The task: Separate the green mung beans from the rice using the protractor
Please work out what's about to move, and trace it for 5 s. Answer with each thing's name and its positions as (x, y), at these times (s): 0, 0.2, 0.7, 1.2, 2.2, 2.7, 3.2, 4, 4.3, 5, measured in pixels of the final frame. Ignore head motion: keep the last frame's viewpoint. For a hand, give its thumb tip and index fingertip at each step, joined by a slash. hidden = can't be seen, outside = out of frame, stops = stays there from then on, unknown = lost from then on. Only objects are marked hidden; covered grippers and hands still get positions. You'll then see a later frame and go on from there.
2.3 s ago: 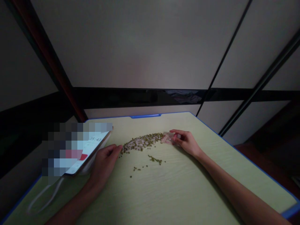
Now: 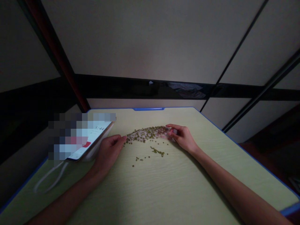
pink transparent protractor: (165, 133) (166, 134) (165, 135) (164, 136) (160, 135) (160, 138) (158, 144) (167, 143) (187, 158) (160, 162)
small cluster of green mung beans: (156, 153) (156, 153) (156, 153) (156, 153) (156, 153) (156, 153) (156, 153) (156, 153) (156, 153) (150, 160)
right hand: (168, 133)/(165, 128) (168, 133)/(164, 129) (168, 135)/(163, 130) (167, 136)/(162, 131) (163, 135)/(159, 130) (163, 137)/(159, 132) (160, 143)/(156, 137) (171, 143)/(171, 139) (187, 153)/(192, 151) (160, 156)/(166, 153)

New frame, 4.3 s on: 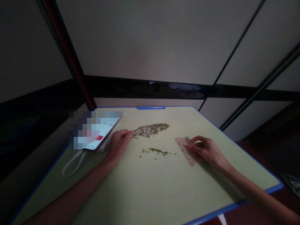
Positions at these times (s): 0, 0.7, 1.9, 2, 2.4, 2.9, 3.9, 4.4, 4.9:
pink transparent protractor: (187, 150) (163, 153) (141, 164) (139, 168) (130, 189) (143, 160) (172, 172) (162, 178) (148, 187)
small cluster of green mung beans: (158, 151) (153, 153) (148, 173) (147, 177) (146, 193) (150, 197) (150, 197) (149, 197) (144, 204)
right hand: (186, 145)/(191, 144) (164, 148)/(169, 145) (140, 160)/(134, 156) (139, 165)/(132, 161) (130, 186)/(123, 181) (145, 158)/(142, 152) (172, 166)/(172, 161) (162, 173)/(161, 165) (149, 184)/(146, 173)

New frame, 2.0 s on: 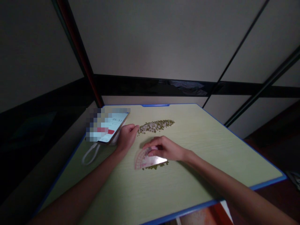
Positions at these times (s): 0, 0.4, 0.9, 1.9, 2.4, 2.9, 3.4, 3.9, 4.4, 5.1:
pink transparent protractor: (149, 159) (142, 175) (152, 151) (178, 163) (169, 168) (157, 175) (147, 185) (145, 199) (146, 206) (146, 210)
small cluster of green mung beans: (156, 166) (156, 180) (160, 183) (160, 183) (159, 183) (154, 189) (151, 201) (151, 214) (152, 220) (149, 223)
right hand: (148, 155)/(142, 152) (142, 173)/(135, 169) (154, 149)/(151, 144) (178, 157)/(178, 153) (170, 162)/(168, 156) (158, 172)/(155, 163) (151, 180)/(144, 175) (150, 192)/(140, 184) (149, 198)/(139, 191) (149, 201)/(140, 195)

